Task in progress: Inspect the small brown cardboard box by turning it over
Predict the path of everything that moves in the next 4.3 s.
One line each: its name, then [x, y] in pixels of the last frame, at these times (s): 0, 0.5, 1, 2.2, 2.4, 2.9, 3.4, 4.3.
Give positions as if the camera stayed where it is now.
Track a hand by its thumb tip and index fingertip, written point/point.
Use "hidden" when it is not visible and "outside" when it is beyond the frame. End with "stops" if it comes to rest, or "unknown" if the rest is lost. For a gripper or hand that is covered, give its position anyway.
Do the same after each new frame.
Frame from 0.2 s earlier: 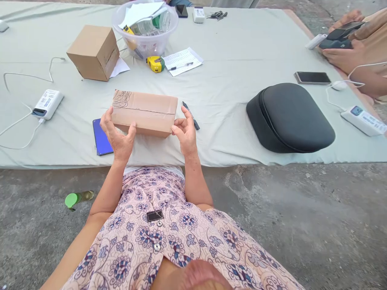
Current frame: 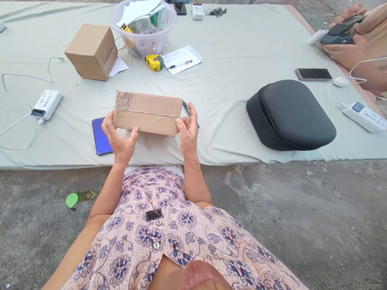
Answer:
small brown cardboard box with scribbles: [148, 114] [157, 118] [161, 112] [168, 100] [168, 99] [153, 95] stops
black marker pen: [189, 112] [189, 112] [189, 112] [189, 112] [189, 112] [189, 112] [189, 111] [192, 133]
left hand: [136, 130]/[113, 111] [131, 127]/[119, 116] [134, 125]/[131, 125] [159, 114]/[161, 111] [158, 115]/[162, 109] [144, 108]/[148, 103] [147, 110]/[151, 102] [147, 109]/[152, 101]
right hand: [179, 118]/[187, 102] [184, 122]/[185, 108] [186, 124]/[190, 113] [168, 116]/[176, 95] [170, 115]/[173, 97] [160, 111]/[160, 92] [189, 118]/[185, 111] [184, 135]/[184, 130]

